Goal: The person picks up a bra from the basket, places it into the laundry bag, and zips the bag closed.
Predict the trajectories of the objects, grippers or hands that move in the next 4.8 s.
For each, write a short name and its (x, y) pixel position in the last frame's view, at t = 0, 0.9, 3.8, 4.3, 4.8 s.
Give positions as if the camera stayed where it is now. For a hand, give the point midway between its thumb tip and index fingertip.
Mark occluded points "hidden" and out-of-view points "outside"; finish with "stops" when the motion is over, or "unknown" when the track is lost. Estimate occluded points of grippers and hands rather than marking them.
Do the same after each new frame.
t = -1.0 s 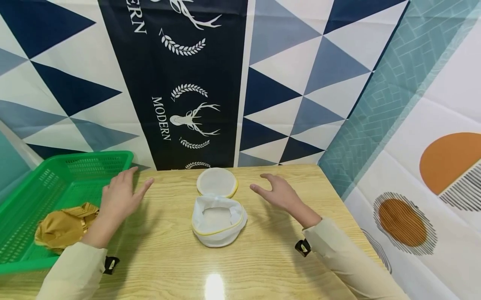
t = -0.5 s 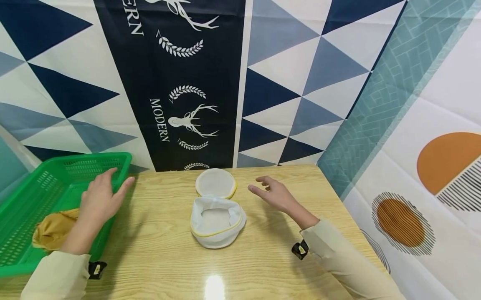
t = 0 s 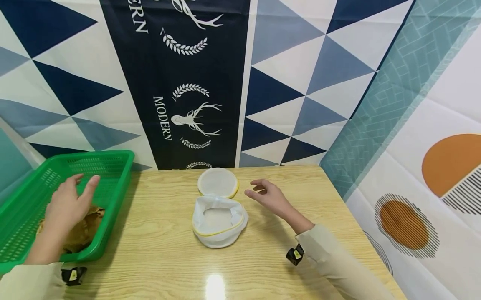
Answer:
left hand: (96, 176) (56, 196) unknown
right hand: (256, 187) (246, 201) (242, 206) stops

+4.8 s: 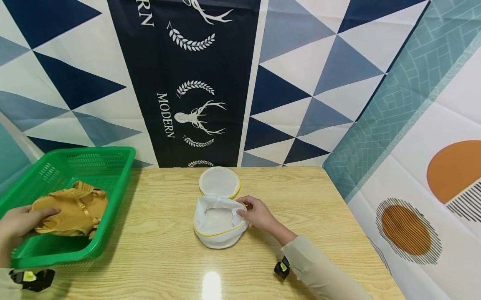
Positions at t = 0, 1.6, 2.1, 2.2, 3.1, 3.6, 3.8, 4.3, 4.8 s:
mustard yellow bra: hidden (66, 196) (68, 188) (68, 188) (85, 180) (95, 179) (98, 178) (111, 177) (117, 177)

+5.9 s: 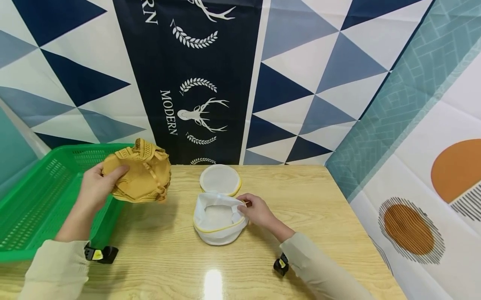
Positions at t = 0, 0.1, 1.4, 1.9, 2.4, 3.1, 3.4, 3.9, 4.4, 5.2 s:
mustard yellow bra: (139, 173) (142, 174) (154, 176) (159, 176) (167, 176) (179, 179) (181, 179) (186, 179) (192, 180) (198, 184)
left hand: (133, 166) (136, 166) (149, 166) (153, 166) (161, 167) (173, 168) (176, 168) (181, 168) (185, 170) (193, 172)

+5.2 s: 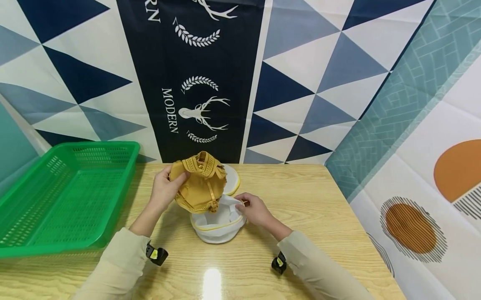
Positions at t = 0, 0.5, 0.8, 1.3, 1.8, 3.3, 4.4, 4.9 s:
mustard yellow bra: (199, 182) (203, 186) (205, 187) (208, 191) (211, 194) (213, 198) (214, 202) (214, 203)
left hand: (194, 170) (197, 172) (199, 174) (202, 177) (206, 179) (213, 182) (216, 186) (216, 187)

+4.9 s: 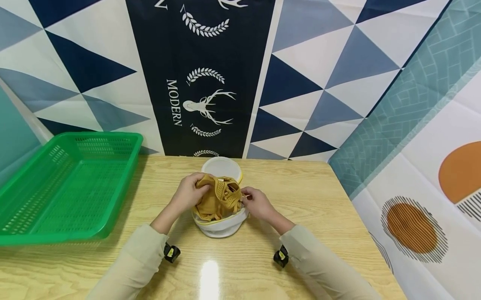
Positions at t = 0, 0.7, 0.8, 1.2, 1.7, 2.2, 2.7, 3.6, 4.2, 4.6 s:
left hand: (220, 182) (221, 184) (221, 184) (222, 184) (222, 185) (223, 186) (224, 187) (226, 191) (227, 187) (224, 181)

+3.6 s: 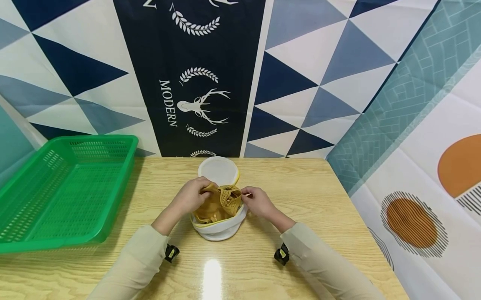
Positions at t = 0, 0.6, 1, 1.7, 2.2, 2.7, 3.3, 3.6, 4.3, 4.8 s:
left hand: (222, 191) (223, 188) (220, 182) (198, 183) (199, 191) (202, 192) (206, 196) (206, 195) (206, 196) (210, 200)

